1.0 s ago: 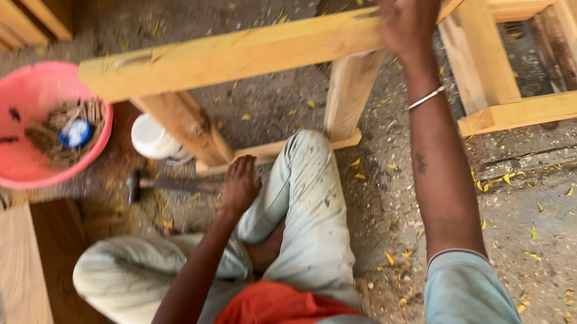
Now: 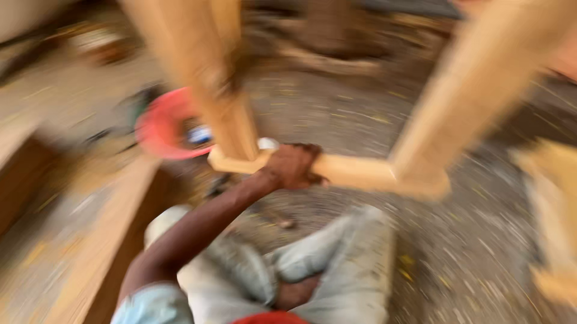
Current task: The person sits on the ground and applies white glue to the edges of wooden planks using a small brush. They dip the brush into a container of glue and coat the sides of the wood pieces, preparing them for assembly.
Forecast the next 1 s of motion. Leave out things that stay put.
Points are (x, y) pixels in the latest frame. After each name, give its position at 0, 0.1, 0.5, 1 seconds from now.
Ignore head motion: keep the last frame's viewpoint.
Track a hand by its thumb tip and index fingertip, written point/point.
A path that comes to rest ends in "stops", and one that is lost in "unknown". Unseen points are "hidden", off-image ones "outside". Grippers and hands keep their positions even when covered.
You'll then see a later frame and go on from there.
rectangular wooden frame: (347, 171) (317, 188) (171, 130) (177, 127)
wooden glue brush with white tip: hidden hidden (263, 101) (260, 85)
left hand: (327, 187)/(310, 161) (289, 204)/(273, 172) outside/(149, 312) (163, 314)/(173, 305)
right hand: (400, 105)/(424, 106) (364, 108)/(387, 110) (281, 119)/(305, 125) (277, 108)/(300, 110)

